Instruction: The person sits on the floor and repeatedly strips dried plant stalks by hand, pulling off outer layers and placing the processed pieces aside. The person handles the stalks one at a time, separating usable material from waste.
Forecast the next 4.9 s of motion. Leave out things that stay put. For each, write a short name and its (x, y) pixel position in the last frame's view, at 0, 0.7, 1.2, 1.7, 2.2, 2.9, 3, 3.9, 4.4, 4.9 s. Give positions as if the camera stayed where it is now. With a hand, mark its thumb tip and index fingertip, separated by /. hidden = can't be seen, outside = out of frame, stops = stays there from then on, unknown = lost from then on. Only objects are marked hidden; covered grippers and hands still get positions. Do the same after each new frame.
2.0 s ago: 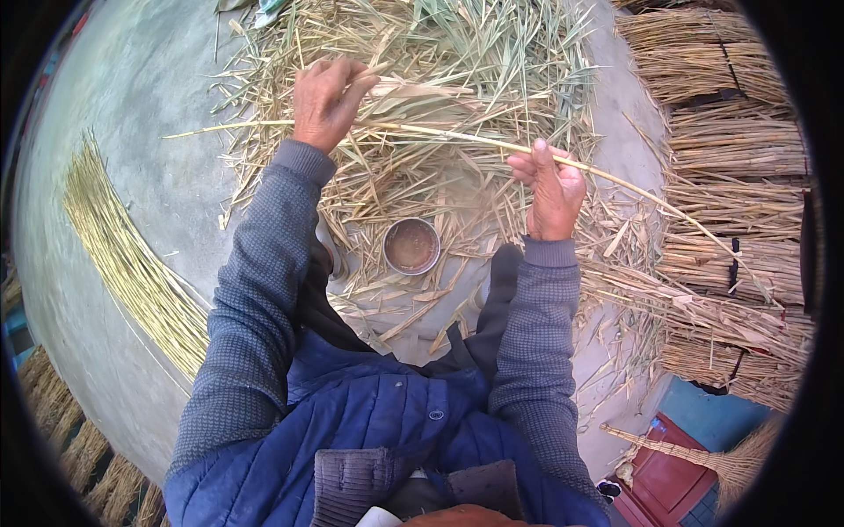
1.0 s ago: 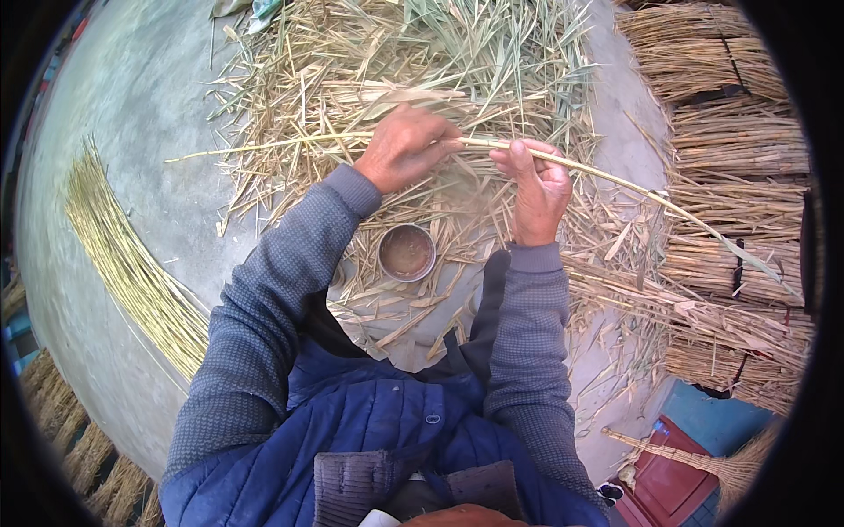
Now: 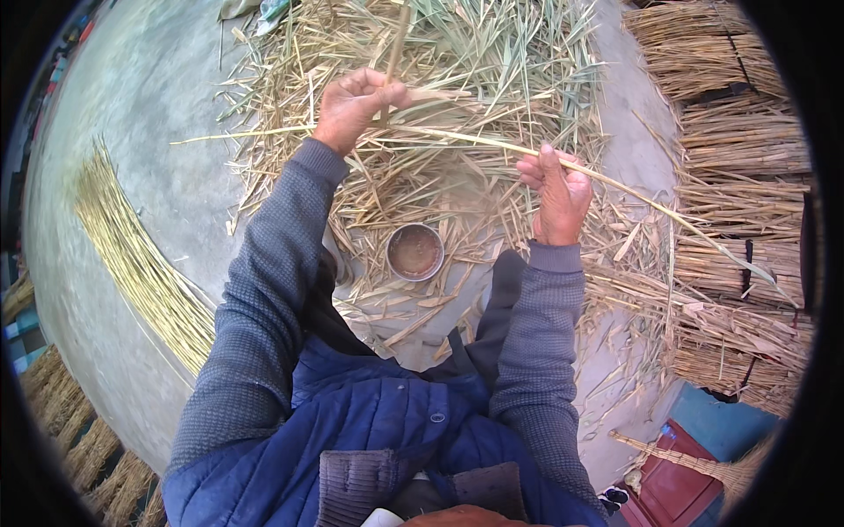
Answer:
long yellow-green stalk: (477, 140) (481, 134) (478, 144) (470, 133) (465, 147) (464, 135) (467, 138) (470, 143) (449, 118) (442, 118)
left hand: (403, 99)/(398, 98) (434, 137)/(429, 124) (470, 154)/(463, 140) (391, 64)/(390, 66) (314, 45)/(309, 50) (438, 142)/(428, 134) (459, 149)/(452, 138) (460, 125)/(451, 100) (399, 119)/(391, 117) (468, 134)/(462, 121)
right hand: (550, 145)/(543, 149) (536, 143)/(532, 140) (525, 147)/(521, 145) (552, 150)/(544, 151) (561, 156)/(555, 157) (544, 141)/(528, 142) (542, 143)/(526, 139) (546, 148)/(528, 146) (548, 158)/(547, 144) (552, 149)/(545, 144)

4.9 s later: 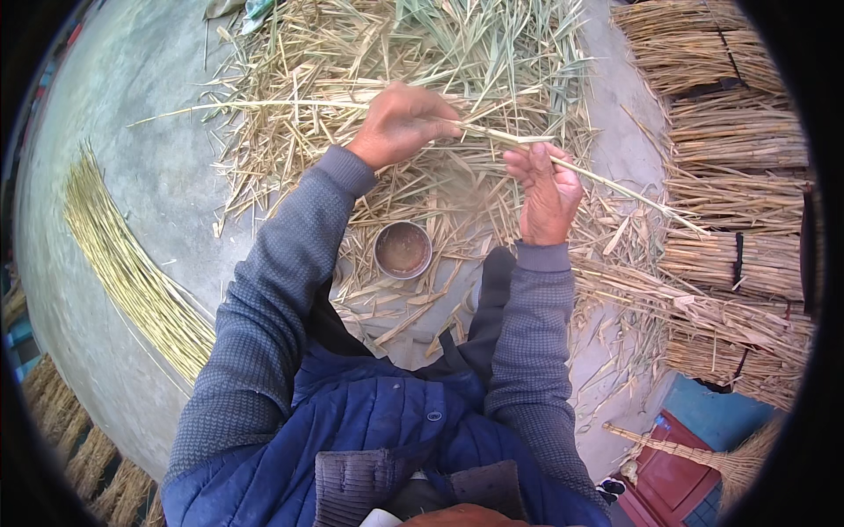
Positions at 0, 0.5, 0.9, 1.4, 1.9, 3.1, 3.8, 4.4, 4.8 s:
long yellow-green stalk: (429, 116) (425, 116) (408, 105) (390, 124) (331, 117) (315, 144) (301, 119) (285, 129) (211, 164)
left hand: (455, 132)/(449, 119) (413, 99)/(400, 85) (384, 106)/(375, 99) (446, 133)/(440, 127) (430, 117)/(420, 113) (443, 166)/(433, 149) (423, 130)/(413, 121) (359, 130)/(353, 122) (263, 163)/(257, 160)
right hand: (540, 145)/(533, 141) (545, 147)/(538, 142) (562, 147)/(552, 145) (543, 139)/(525, 133) (520, 140)/(543, 137) (486, 139)/(495, 144) (505, 140)/(534, 124) (520, 132)/(515, 129) (566, 151)/(553, 140)

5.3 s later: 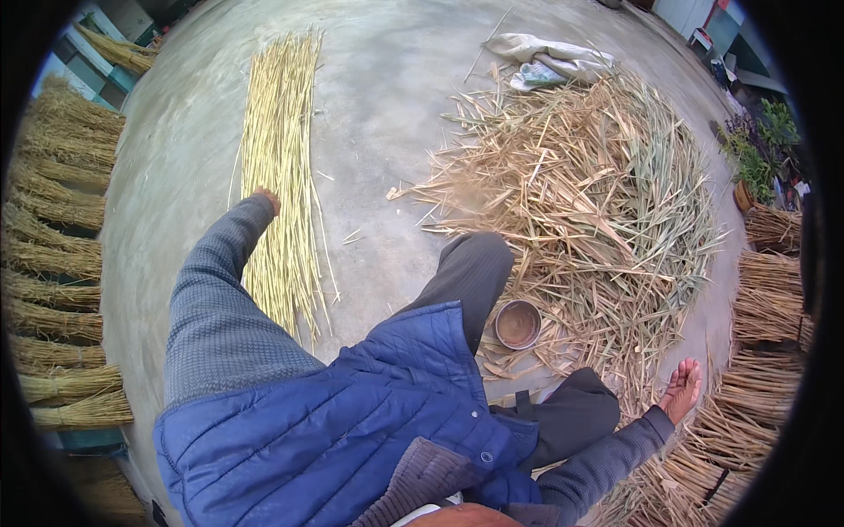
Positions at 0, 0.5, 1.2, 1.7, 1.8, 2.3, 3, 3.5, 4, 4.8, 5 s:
long tan dried stalk: hidden hidden (619, 476) (685, 417) (679, 366) (666, 280) (654, 286) stops
left hand: (274, 212)/(274, 213) (350, 283)/(353, 274) (362, 258)/(359, 250) (504, 202)/(506, 192) (563, 220)/(570, 205) (614, 251)/(612, 244) (606, 183)/(603, 183) (606, 235)/(605, 224) (614, 225)/(609, 223) (578, 222)/(574, 209) (616, 262)/(620, 249)
right hand: (694, 362)/(692, 355) (585, 431)/(584, 430) (615, 471)/(611, 473) (692, 419)/(686, 418) (700, 387)/(695, 385) (683, 290)/(678, 286) (671, 289)/(661, 289) (679, 295)/(669, 296) (670, 291)/(664, 293) (687, 304)/(679, 304) (660, 280)/(654, 278)

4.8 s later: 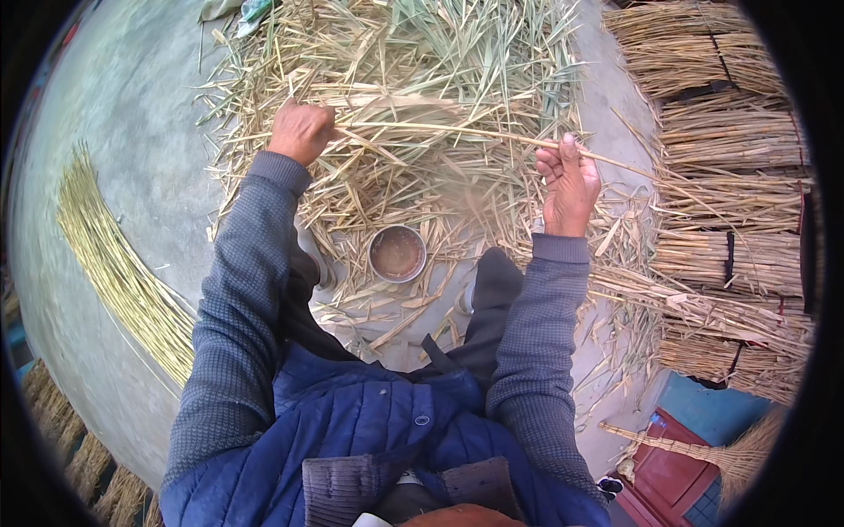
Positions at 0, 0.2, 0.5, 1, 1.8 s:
long tan dried stalk: (517, 137) (505, 138) (499, 130) (487, 131) (478, 133)
left hand: (350, 134)/(334, 127) (422, 150)/(418, 129) (398, 132)/(391, 125) (436, 136)/(430, 129) (425, 143)/(418, 130)
right hand: (563, 134)/(554, 136) (499, 132)/(493, 129) (536, 131)/(532, 128) (498, 124)/(486, 129) (513, 130)/(505, 133)

